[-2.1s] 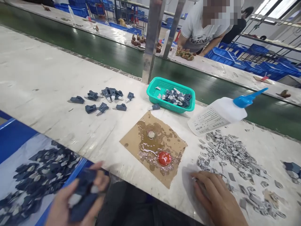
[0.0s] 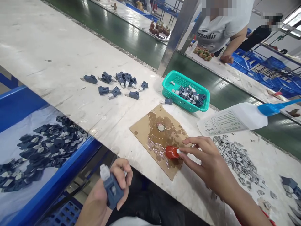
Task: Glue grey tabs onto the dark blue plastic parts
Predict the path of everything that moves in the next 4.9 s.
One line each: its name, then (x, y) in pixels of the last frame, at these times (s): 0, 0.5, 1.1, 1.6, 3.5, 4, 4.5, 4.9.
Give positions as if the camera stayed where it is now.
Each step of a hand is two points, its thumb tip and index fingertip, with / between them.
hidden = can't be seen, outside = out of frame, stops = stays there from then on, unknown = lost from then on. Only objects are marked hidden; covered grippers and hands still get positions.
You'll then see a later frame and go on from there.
dark blue plastic parts with grey tips: (111, 188) (113, 185) (119, 180) (137, 175) hidden hidden hidden hidden
small grey tab: hidden hidden hidden hidden hidden hidden (213, 188) (196, 166)
left hand: (97, 191)/(125, 189) (111, 171)/(128, 168) (122, 173)/(125, 163) (144, 172)/(142, 167) unknown
right hand: (183, 153)/(179, 151) (185, 153)/(183, 150) (183, 154)/(181, 152) (188, 156)/(185, 153) (213, 204)/(207, 190) (218, 195)/(213, 188) (218, 196)/(216, 191) (200, 170)/(198, 167)

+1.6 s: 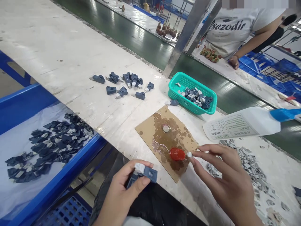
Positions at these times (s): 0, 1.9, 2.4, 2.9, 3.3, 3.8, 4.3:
dark blue plastic part: hidden hidden hidden hidden (149, 183) (132, 181) (129, 177)
small grey tab: hidden hidden hidden (219, 193) (202, 169) (184, 153) (184, 153)
right hand: (195, 159)/(192, 155) (219, 210)/(212, 195) (224, 200)/(219, 193) (224, 201)/(222, 196) (206, 174)/(205, 170) (188, 155)/(186, 155) (187, 154)/(186, 154)

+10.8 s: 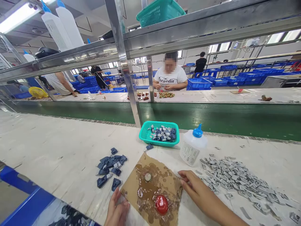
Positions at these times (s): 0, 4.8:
glue-stained cardboard sheet with red cap: (153, 190) (167, 195)
left hand: (123, 197)/(117, 190) outside
right hand: (182, 180)/(177, 176) (176, 220)/(175, 213)

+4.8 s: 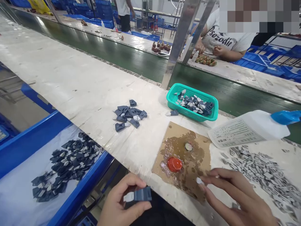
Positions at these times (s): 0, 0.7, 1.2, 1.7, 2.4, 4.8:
dark blue plastic part: (140, 195) (96, 204) (134, 188) (144, 186) (142, 186) hidden
small grey tab: (199, 181) (179, 165) (182, 165) (181, 165) (179, 165) hidden
left hand: (151, 198)/(143, 187) (100, 178)/(104, 194) (132, 182)/(139, 171) (144, 186)/(146, 171) (143, 186)/(145, 173) unknown
right hand: (206, 187)/(204, 181) (183, 167)/(182, 165) (185, 168)/(184, 166) (185, 168)/(184, 166) (184, 167)/(183, 166) (229, 185)/(224, 177)

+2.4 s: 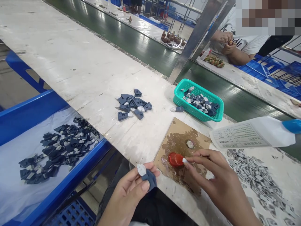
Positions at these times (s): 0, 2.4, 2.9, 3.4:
dark blue plastic parts with grey tips: hidden hidden (125, 114) (140, 112)
small grey tab: hidden (218, 176) (218, 189) (219, 205)
right hand: (190, 162)/(188, 161) (227, 183)/(221, 175) unknown

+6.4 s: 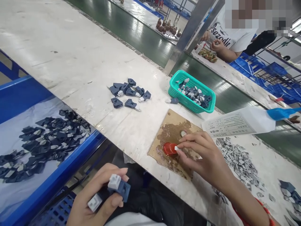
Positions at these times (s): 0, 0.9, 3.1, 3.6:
dark blue plastic parts with grey tips: (113, 190) (143, 176) hidden hidden
small grey tab: (176, 148) (186, 145) hidden hidden
left hand: (129, 187)/(126, 174) (148, 172)/(146, 164) unknown
right hand: (180, 149)/(178, 149) (187, 146)/(186, 145) (216, 166)/(209, 161) (204, 184)/(203, 180)

